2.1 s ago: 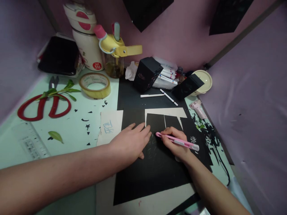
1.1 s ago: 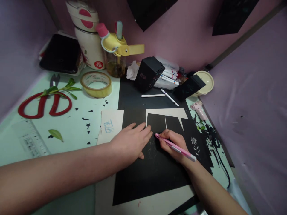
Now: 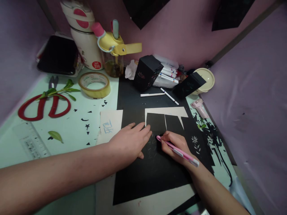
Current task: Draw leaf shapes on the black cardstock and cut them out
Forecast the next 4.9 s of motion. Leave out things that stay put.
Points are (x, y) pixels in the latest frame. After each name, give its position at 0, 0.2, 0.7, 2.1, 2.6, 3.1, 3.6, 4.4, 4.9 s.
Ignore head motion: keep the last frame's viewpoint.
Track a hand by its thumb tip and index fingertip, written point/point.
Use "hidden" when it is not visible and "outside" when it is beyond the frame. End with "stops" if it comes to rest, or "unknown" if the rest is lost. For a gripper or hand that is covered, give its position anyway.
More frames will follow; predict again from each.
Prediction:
pink pen-style craft knife: (178, 150) (178, 151) (175, 149) (177, 152) (185, 141) (181, 137) (177, 140) stops
left hand: (142, 157)/(151, 132) (143, 157)/(150, 132) (143, 156)/(150, 133) (143, 156)/(151, 132) (142, 158)/(149, 134) (147, 161)/(150, 135) (149, 159)/(152, 144) (148, 152)/(154, 142) (148, 151)/(154, 142)
right hand: (162, 140)/(164, 146) (162, 140)/(163, 146) (160, 140)/(160, 144) (162, 140)/(163, 147) (167, 137)/(166, 133) (164, 139)/(162, 138) (161, 139)/(159, 138) stops

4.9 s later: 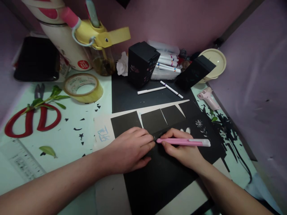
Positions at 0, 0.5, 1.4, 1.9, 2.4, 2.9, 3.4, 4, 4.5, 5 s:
pink pen-style craft knife: (183, 142) (185, 140) (184, 142) (185, 141) (183, 142) (185, 142) (183, 146) (175, 148) (176, 146) (227, 123)
right hand: (163, 141)/(162, 142) (164, 139)/(165, 141) (163, 140)/(163, 143) (164, 139)/(164, 141) (163, 140)/(163, 142) (164, 140)/(164, 141) (163, 142)/(162, 143) (158, 140)/(154, 132) (159, 136)/(156, 130) (203, 110)/(195, 109)

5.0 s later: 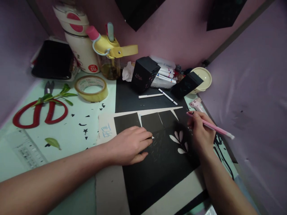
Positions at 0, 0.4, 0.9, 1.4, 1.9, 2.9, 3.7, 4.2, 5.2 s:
pink pen-style craft knife: (211, 125) (187, 135) (187, 135) (187, 134) (180, 135) (180, 136) (181, 135) (180, 133) (180, 133)
right hand: (193, 114)/(187, 113) (170, 130)/(170, 127) (178, 133)/(171, 132) (170, 129)/(169, 132) (164, 134)/(168, 137) stops

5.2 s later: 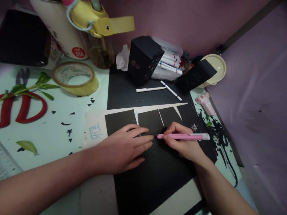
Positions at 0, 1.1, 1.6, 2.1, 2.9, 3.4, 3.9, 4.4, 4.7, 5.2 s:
pink pen-style craft knife: (183, 137) (186, 134) (184, 135) (184, 134) (184, 134) (184, 136) (184, 135) (188, 134) (199, 136) (186, 148)
right hand: (162, 136)/(168, 139) (167, 133)/(171, 136) (166, 135)/(170, 137) (166, 136)/(170, 137) (166, 134)/(171, 137) (165, 135)/(170, 138) (165, 135)/(170, 138) (169, 130)/(175, 136) (178, 127)/(176, 130) (166, 137)/(167, 139)

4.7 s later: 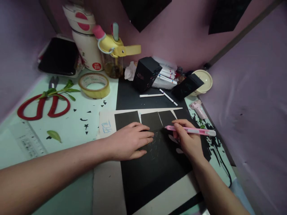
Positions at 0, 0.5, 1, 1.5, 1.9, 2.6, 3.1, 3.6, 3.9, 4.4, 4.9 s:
pink pen-style craft knife: (190, 130) (181, 142) (179, 142) (178, 142) (178, 142) (177, 143) (173, 148) (174, 151) (174, 152) (175, 154) (176, 150)
right hand: (174, 123)/(173, 127) (164, 133)/(165, 135) (162, 133)/(163, 136) (163, 134)/(163, 137) (163, 133)/(164, 138) (162, 134)/(163, 138) (161, 135)/(161, 140) (161, 136)/(161, 142) (161, 137)/(162, 144) (161, 139)/(162, 146) (162, 136)/(161, 139)

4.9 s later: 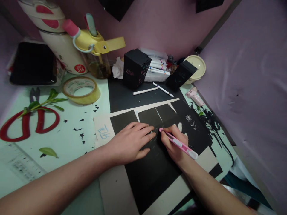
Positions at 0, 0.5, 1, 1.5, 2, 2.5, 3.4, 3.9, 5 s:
pink pen-style craft knife: (178, 143) (177, 143) (178, 146) (179, 144) (178, 143) (178, 147) (180, 138) (179, 139) (179, 151)
right hand: (163, 131)/(162, 135) (161, 131)/(162, 135) (161, 134)/(164, 140) (163, 132)/(163, 135) (162, 132)/(162, 134) (162, 134)/(164, 139) (163, 130)/(165, 133) (161, 132)/(162, 134) (161, 137)/(165, 145)

